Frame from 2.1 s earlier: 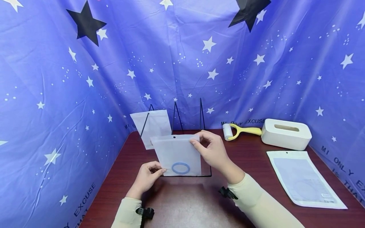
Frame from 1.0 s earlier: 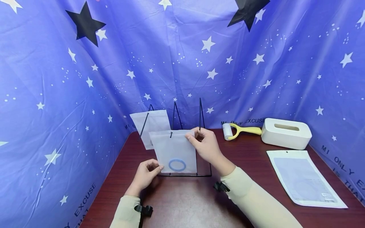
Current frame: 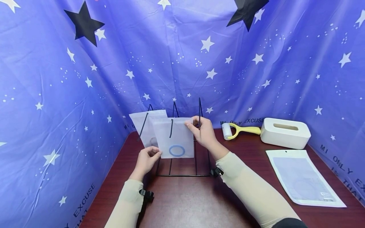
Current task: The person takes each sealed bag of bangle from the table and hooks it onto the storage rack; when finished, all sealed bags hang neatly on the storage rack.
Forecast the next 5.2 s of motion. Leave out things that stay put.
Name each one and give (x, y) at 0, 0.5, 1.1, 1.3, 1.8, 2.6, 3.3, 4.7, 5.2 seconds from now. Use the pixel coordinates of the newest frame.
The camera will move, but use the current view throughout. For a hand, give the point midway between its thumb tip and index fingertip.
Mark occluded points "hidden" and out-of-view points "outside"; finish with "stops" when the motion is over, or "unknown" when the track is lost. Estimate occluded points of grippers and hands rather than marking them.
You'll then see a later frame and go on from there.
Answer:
white sealed bag with blue bangle: (175, 138) (175, 133) (176, 130) stops
left hand: (163, 153) (164, 148) (165, 144) (165, 144) (165, 144) (165, 144) (163, 146) (157, 165) (160, 170)
right hand: (190, 125) (191, 120) (191, 117) (191, 117) (191, 117) (191, 115) (197, 116) (247, 126) (268, 126)

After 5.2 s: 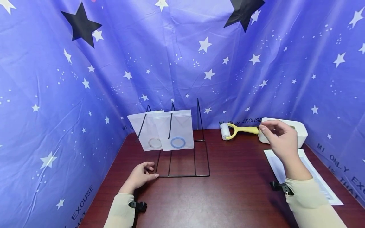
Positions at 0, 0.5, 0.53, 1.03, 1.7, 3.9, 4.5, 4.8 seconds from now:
white sealed bag with clear bangle: (302, 176) (302, 176) (302, 176) (302, 176) (302, 176) hidden (277, 169) (272, 164)
right hand: (266, 125) (288, 126) (289, 126) (299, 133) (301, 142) unknown

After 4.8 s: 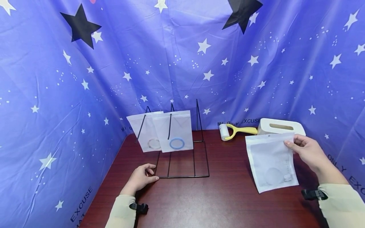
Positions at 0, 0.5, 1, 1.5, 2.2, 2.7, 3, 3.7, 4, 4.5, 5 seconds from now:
white sealed bag with clear bangle: (271, 162) (266, 154) (259, 148) (252, 145) (237, 140) (229, 142) (224, 143) (214, 145) (211, 145) (205, 148) (199, 152)
right hand: (290, 144) (287, 140) (285, 136) (278, 128) (266, 121) (259, 123) (253, 125) (241, 128) (238, 128) (230, 131) (223, 134)

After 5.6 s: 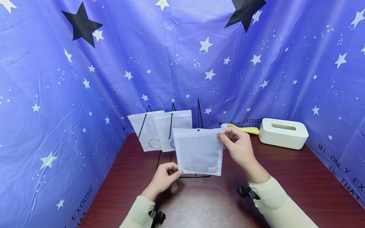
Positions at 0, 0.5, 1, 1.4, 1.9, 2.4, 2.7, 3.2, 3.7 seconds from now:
white sealed bag with clear bangle: (199, 151) (199, 148) (198, 140) (198, 136) (198, 132) (198, 128) stops
left hand: (184, 174) (184, 167) (183, 157) (183, 152) (183, 148) (184, 144) stops
right hand: (222, 135) (221, 131) (220, 125) (219, 121) (218, 116) (218, 111) stops

